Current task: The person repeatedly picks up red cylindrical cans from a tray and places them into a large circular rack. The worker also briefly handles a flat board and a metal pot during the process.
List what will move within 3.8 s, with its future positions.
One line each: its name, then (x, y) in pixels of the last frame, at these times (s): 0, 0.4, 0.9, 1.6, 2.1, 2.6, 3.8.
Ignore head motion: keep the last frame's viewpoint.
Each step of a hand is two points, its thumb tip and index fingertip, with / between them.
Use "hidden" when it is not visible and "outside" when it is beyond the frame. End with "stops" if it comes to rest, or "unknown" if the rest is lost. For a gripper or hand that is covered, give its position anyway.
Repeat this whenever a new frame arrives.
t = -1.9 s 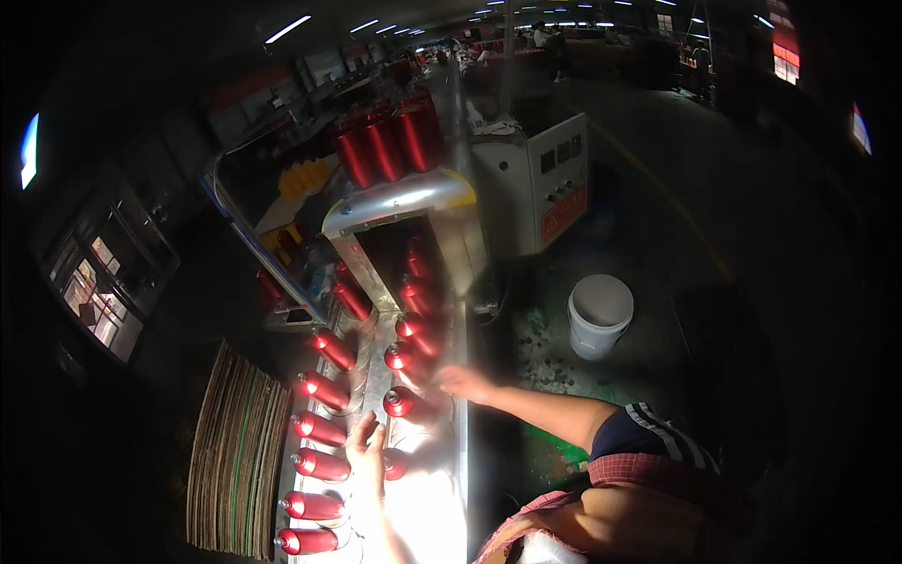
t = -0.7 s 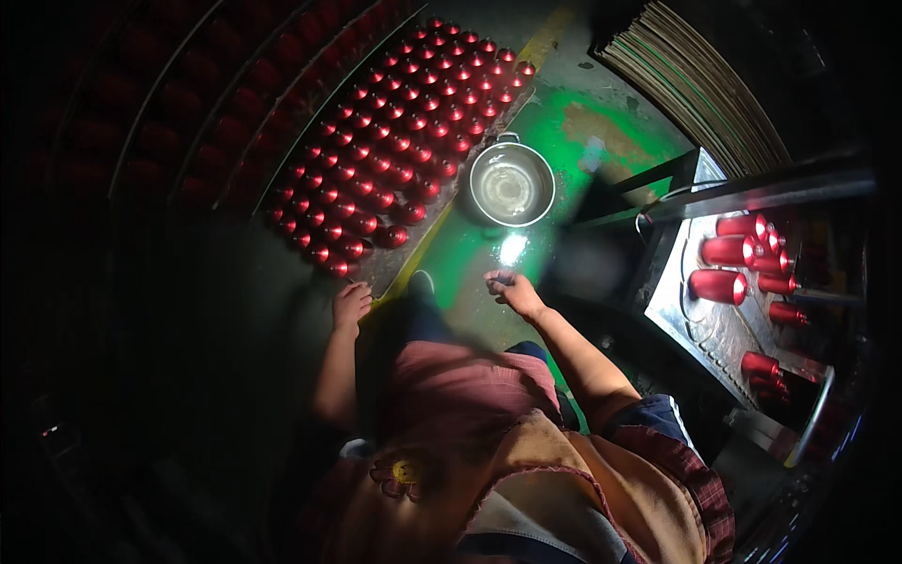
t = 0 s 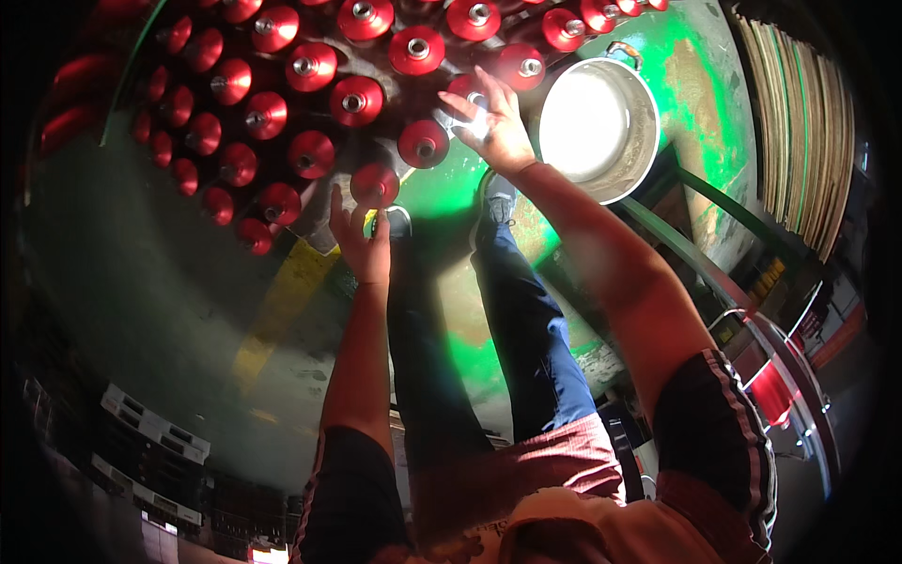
red metal bottle: (374, 185) (352, 189) (410, 247) (498, 199) (531, 250) (356, 371) (774, 294)
red metal bottle: (467, 96) (459, 96) (538, 208) (607, 250) (666, 306) (662, 415) (733, 422)
left hand: (380, 214)/(370, 199) (383, 203)/(379, 182) (395, 245)/(403, 214) (527, 131)/(556, 155) (561, 168)/(584, 189) (325, 365)/(381, 286) (773, 305)/(782, 301)
right hand: (462, 134)/(446, 101) (450, 130)/(428, 105) (572, 210)/(555, 183) (587, 188)/(571, 173) (670, 273)/(661, 254) (702, 410)/(710, 382) (730, 427)/(740, 426)

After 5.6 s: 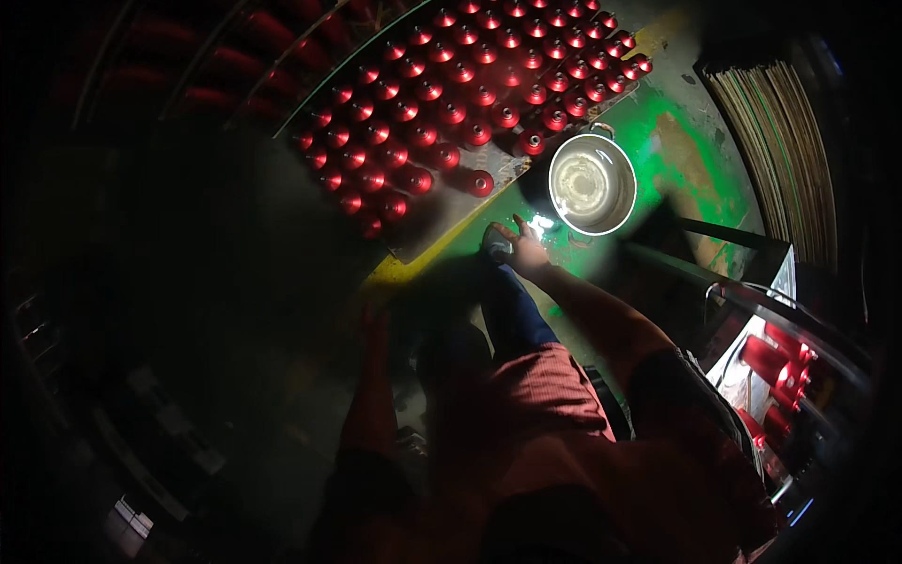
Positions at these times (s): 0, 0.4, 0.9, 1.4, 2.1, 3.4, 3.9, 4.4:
red metal bottle: (369, 226) (361, 217) (391, 228) (541, 215) (544, 211) (445, 203) stops
red metal bottle: (476, 182) (475, 172) (496, 188) (603, 230) (600, 214) (482, 167) stops
red metal bottle: hidden (389, 193) (389, 193) (389, 193) (389, 193) (389, 193) (380, 205) (540, 209)
red metal bottle: hidden hidden hidden hidden hidden (530, 132) (539, 138) (609, 234)
left hand: (384, 309)/(366, 294) (381, 222)/(364, 211) (380, 247)/(377, 229) (533, 184)/(549, 191) (534, 184)/(541, 190) (404, 219)/(396, 202) (389, 220)/(384, 207) (514, 178)/(523, 182)
right hand: (495, 259)/(493, 223) (466, 194)/(463, 169) (520, 204)/(518, 184) (597, 217)/(584, 215) (607, 204)/(595, 198) (517, 145)/(516, 125) (542, 152)/(542, 138) (612, 213)/(602, 209)

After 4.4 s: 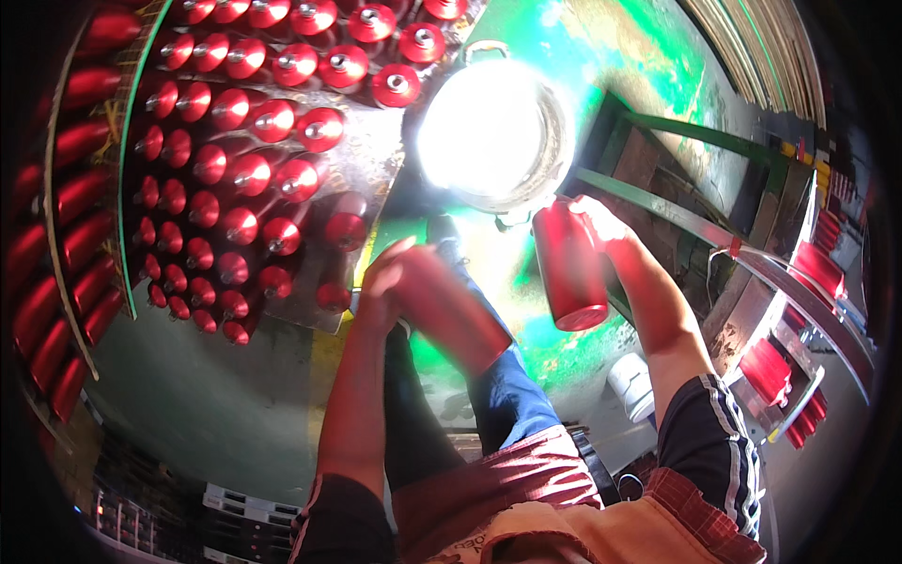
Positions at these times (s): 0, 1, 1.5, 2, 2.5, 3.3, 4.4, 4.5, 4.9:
red metal bottle: (451, 307) (393, 381) (305, 336) (319, 339) stops
red metal bottle: (569, 264) (496, 190) (395, 167) (397, 190) stops
red metal bottle: (276, 281) (276, 281) (276, 281) (279, 290) (255, 309) (399, 177) (763, 437) (789, 423) (781, 439)
red metal bottle: (296, 179) (296, 179) (296, 179) (301, 192) (288, 180) (692, 263) (775, 450) (782, 434) (780, 427)
left hand: (394, 266)/(414, 239) (360, 352)/(370, 331) (323, 325)/(306, 323) (318, 295)/(305, 281) (290, 307)/(277, 294) (410, 146)/(445, 130) (756, 400)/(773, 391) (768, 381)/(782, 377) (745, 401)/(757, 397)
right hand: (566, 224)/(548, 214) (527, 174)/(521, 145) (389, 191)/(373, 175) (340, 204)/(301, 204) (326, 203)/(291, 199) (661, 194)/(625, 184) (758, 410)/(770, 404) (761, 394)/(775, 391) (765, 386)/(780, 387)

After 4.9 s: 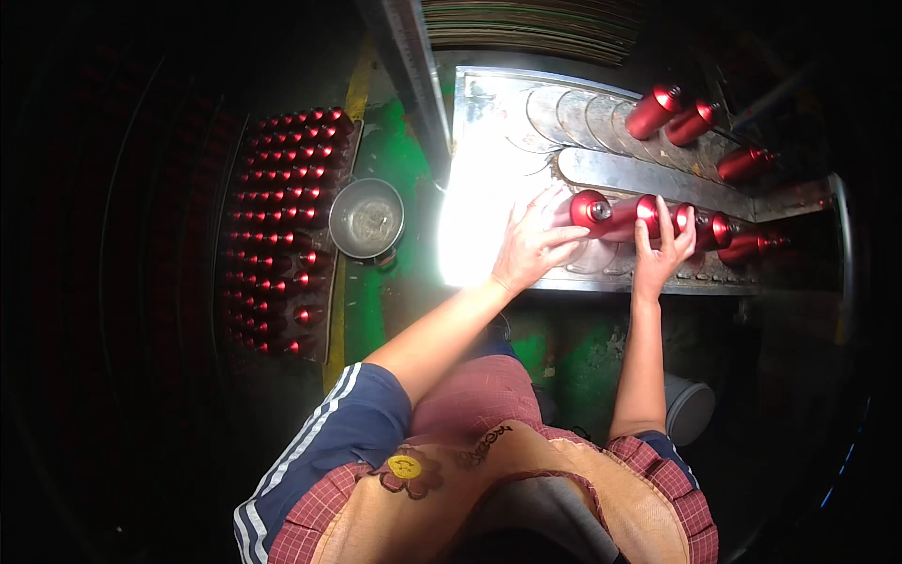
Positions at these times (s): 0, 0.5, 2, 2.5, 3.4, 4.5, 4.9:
red metal bottle: (304, 313) (304, 313) (283, 276) (261, 292) (756, 230) (763, 222) (766, 260)
red metal bottle: (297, 345) (297, 345) (288, 330) (257, 331) (676, 209) (732, 226) (732, 226)
red metal bottle: (581, 211) (457, 278) hidden hidden hidden hidden hidden
red metal bottle: (637, 219) (487, 313) hidden hidden hidden hidden hidden
red metal bottle: hidden hidden hidden hidden (598, 89) (549, 147) (562, 202)
left hand: (566, 251)/(576, 233) (300, 354)/(298, 348) (298, 345)/(295, 343) (272, 351)/(265, 342) (646, 212)/(644, 195) (533, 146)/(515, 115) (563, 207)/(558, 184)
right hand: (640, 224)/(658, 200) (348, 301)/(344, 286) (304, 283)/(301, 284) (300, 306)/(296, 301) (710, 229)/(708, 216) (744, 237)/(750, 229) (683, 324)/(691, 314)

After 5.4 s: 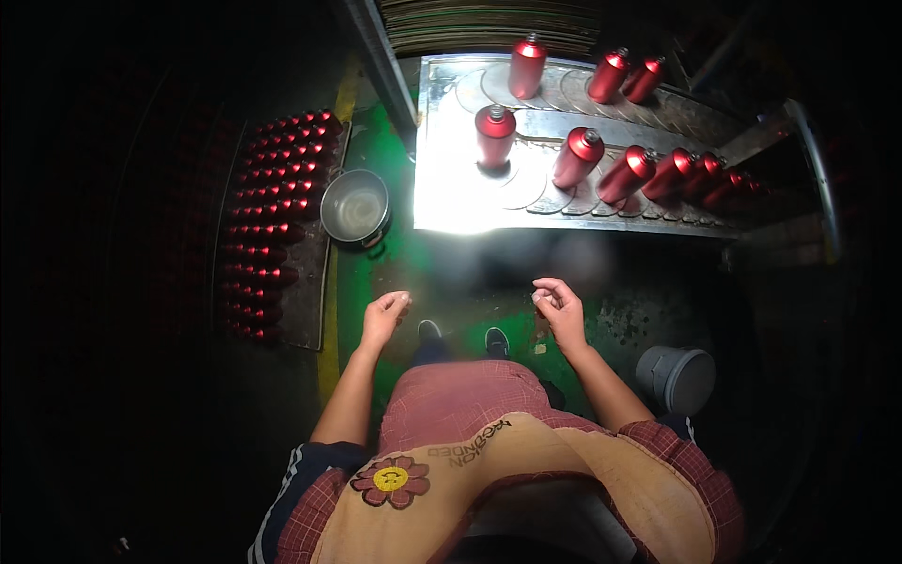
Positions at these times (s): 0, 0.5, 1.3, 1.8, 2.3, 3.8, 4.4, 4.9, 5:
red metal bottle: (286, 271) (286, 271) (282, 262) (311, 252) (365, 210) (298, 259) (287, 251) stops
red metal bottle: (298, 222) (298, 222) (298, 222) (298, 222) (298, 222) (298, 222) (312, 196) (341, 206) (363, 208)
red metal bottle: hidden (248, 335) (254, 323) (266, 298) (300, 222) (288, 294) (290, 306) (291, 315) (291, 316)
red metal bottle: hidden hidden hidden (356, 259) (356, 259) (356, 259) (282, 221) (288, 228) (295, 229)
left hand: (404, 297)/(408, 297) (307, 397)/(311, 396) (273, 324)/(263, 323) (278, 317)/(277, 312) (315, 218)/(325, 215) (291, 295)/(286, 287) (291, 221)/(287, 214) (275, 223)/(284, 219) (289, 217)/(299, 214)
right hand: (535, 299)/(534, 283) (342, 303)/(335, 298) (285, 273)/(273, 271) (305, 234)/(305, 234) (351, 201)/(353, 212) (303, 268)/(291, 265) (302, 209)/(294, 201) (325, 186)/(327, 192) (340, 194)/(342, 204)

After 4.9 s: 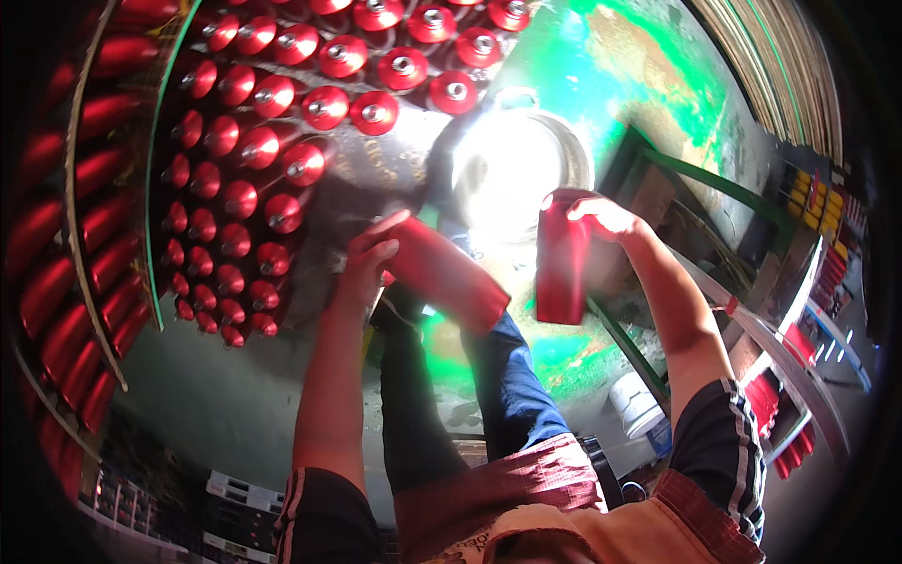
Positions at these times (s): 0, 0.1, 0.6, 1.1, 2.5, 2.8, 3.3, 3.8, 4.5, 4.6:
red metal bottle: (562, 259) (585, 274) (580, 279) (521, 220) (380, 270) stops
red metal bottle: (444, 275) (463, 283) (494, 277) (373, 399) (269, 311) (262, 359) (453, 323) (496, 296) (302, 314) (293, 290)
red metal bottle: hidden hidden (322, 126) (322, 126) (346, 168) (386, 200) (593, 268) (594, 271) (488, 121) (478, 116)
left hand: (395, 240)/(402, 207) (434, 228)/(457, 219) (493, 243)/(515, 243) (339, 345)/(363, 330) (288, 303)/(271, 298) (269, 378)/(248, 371) (414, 265)/(446, 251) (507, 258)/(522, 252) (280, 310)/(261, 294) (300, 284)/(281, 272)
right hand: (568, 217)/(544, 209) (565, 227)/(545, 231) (559, 230)/(548, 239) (544, 193)/(533, 169) (296, 260)/(275, 267) (329, 290)/(293, 298) (564, 261)/(540, 252) (569, 241)/(557, 241) (459, 177)/(448, 148) (433, 172)/(420, 149)

